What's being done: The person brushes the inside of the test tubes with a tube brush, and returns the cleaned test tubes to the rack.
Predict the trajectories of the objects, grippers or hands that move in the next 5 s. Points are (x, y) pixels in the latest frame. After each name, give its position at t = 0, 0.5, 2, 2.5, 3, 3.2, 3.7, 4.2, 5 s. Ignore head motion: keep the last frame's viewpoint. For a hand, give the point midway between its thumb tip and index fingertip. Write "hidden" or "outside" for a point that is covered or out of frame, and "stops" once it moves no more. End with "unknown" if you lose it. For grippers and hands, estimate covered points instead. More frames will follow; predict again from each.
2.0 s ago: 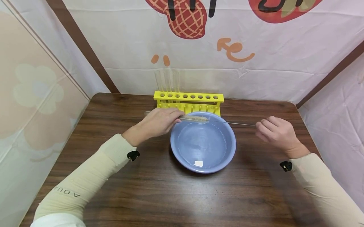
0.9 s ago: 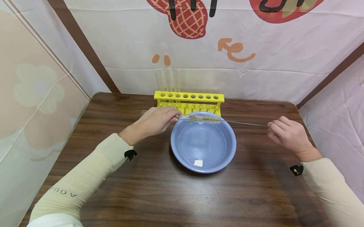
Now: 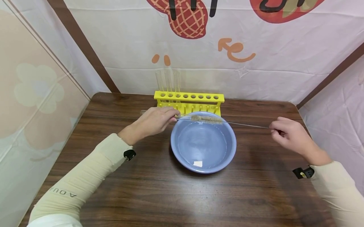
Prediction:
wire-handled tube brush: (234, 123) (235, 125) (234, 121) (225, 120) (217, 119) (215, 119) (202, 119) (193, 117) (192, 116)
clear glass test tube: (173, 115) (173, 115) (173, 114) (174, 114) (176, 115) (177, 115) (180, 115) stops
left hand: (171, 118) (171, 118) (172, 116) (173, 115) (174, 116) (175, 115) (179, 117) (183, 117) (183, 116)
right hand: (267, 132) (268, 132) (265, 126) (253, 123) (243, 122) (241, 121) (229, 122) (218, 123) (220, 125)

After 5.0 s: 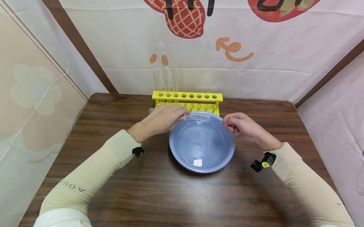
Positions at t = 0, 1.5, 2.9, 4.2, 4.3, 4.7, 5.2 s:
wire-handled tube brush: (190, 116) (206, 118) (223, 119) (230, 121) (230, 121) (232, 125) (233, 126)
clear glass test tube: (180, 115) (176, 116) (171, 116) (168, 116) stops
left hand: (181, 116) (175, 118) (170, 117) stops
right hand: (218, 124) (237, 123) (254, 123) (259, 128) (259, 128) (263, 134) (266, 136)

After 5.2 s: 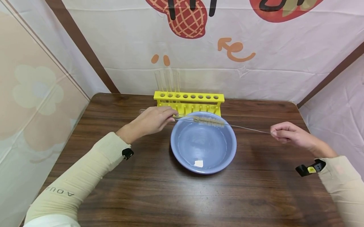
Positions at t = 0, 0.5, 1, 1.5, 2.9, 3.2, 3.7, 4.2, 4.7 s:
wire-handled tube brush: (235, 126) (236, 127) (240, 128) (236, 135) (232, 141) stops
clear glass test tube: (169, 116) (170, 115) (165, 114) (172, 107) (185, 90) stops
left hand: (169, 117) (169, 117) (165, 115) (168, 109) (180, 78) (181, 78) (180, 80) (179, 87) (179, 88)
right hand: (268, 136) (269, 138) (273, 139) (266, 144) (260, 148) stops

